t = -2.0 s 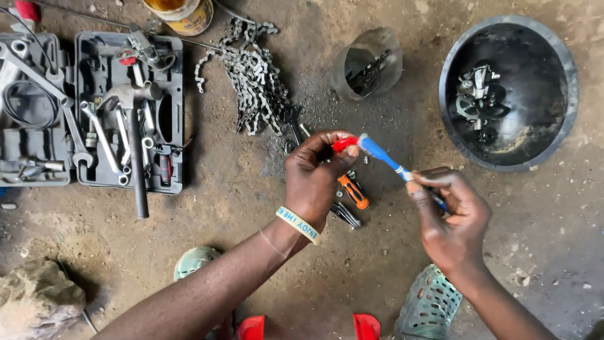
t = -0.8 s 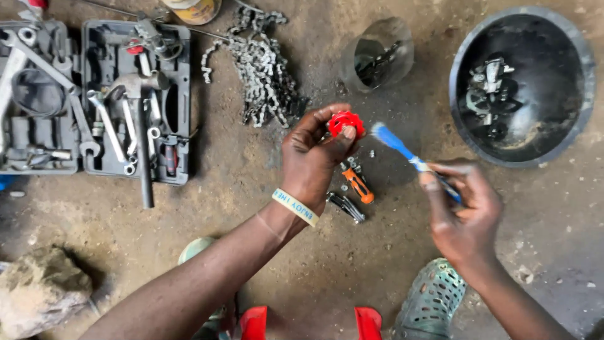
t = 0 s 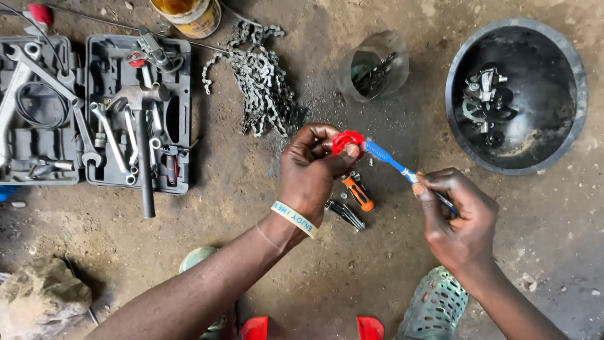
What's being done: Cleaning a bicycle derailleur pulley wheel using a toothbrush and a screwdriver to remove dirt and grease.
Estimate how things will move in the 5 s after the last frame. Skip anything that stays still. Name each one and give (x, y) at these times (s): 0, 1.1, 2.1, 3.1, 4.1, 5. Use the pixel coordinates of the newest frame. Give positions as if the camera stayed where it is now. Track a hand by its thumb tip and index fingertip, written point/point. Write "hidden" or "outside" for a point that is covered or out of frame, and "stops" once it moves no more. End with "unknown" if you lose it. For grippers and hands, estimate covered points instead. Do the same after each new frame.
red derailleur pulley wheel: (347, 143) (349, 137) (356, 149) (358, 153) (357, 152) (357, 157)
blue and white toothbrush: (408, 174) (396, 170) (453, 151) (441, 128) (411, 89) (410, 154)
left hand: (357, 151)/(339, 141) (355, 146)/(350, 129) (350, 150)/(351, 140) (358, 163)/(356, 138) (360, 162)/(354, 140) (358, 167)/(357, 146)
right hand: (418, 187)/(419, 186) (413, 180)/(414, 184) (473, 155)/(476, 160) (458, 135)/(459, 142) (427, 103)/(426, 86) (423, 161)/(420, 154)

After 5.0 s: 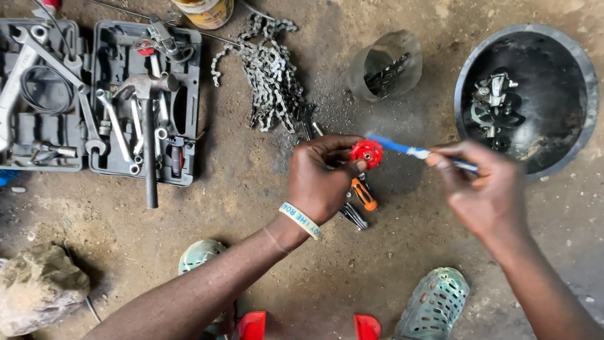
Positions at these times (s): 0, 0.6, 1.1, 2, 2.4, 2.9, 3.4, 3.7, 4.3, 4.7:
red derailleur pulley wheel: (367, 154) (371, 153) (373, 154) (370, 160) (370, 161) (387, 167) (385, 166) (379, 157) (370, 153) (393, 168)
blue and white toothbrush: (420, 153) (403, 169) (412, 170) (413, 163) (427, 155) (428, 155) (414, 163) (430, 149) (440, 148) (440, 148)
left hand: (367, 164)/(367, 143) (369, 170)/(359, 126) (364, 166)/(370, 146) (364, 168)/(369, 148) (364, 170)/(363, 151) (379, 166)/(379, 157) (369, 168)/(382, 163) (383, 167)/(383, 159) (372, 163)/(374, 158) (393, 178)/(395, 164)
right hand: (433, 161)/(430, 154) (417, 179)/(413, 172) (429, 181)/(427, 172) (429, 171)/(428, 168) (438, 172)/(435, 162) (394, 175)/(397, 158) (385, 177)/(393, 159) (430, 168)/(423, 150) (444, 163)/(441, 167) (397, 175)/(399, 168)

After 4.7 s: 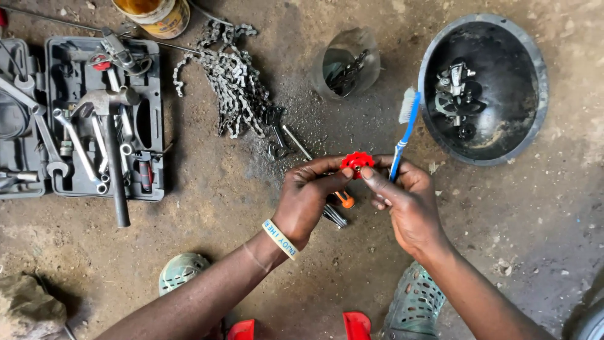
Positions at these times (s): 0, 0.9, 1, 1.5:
red derailleur pulley wheel: (358, 165) (478, 141) (483, 148) (459, 133)
blue and white toothbrush: (402, 142) (514, 132) (515, 135) (444, 132)
left hand: (357, 175)/(359, 161) (342, 191)/(343, 175) (338, 192)/(341, 178) (337, 195)/(339, 188)
right hand: (362, 171)/(366, 164) (474, 145)/(478, 147) (482, 148)/(486, 149) (460, 146)/(465, 135)

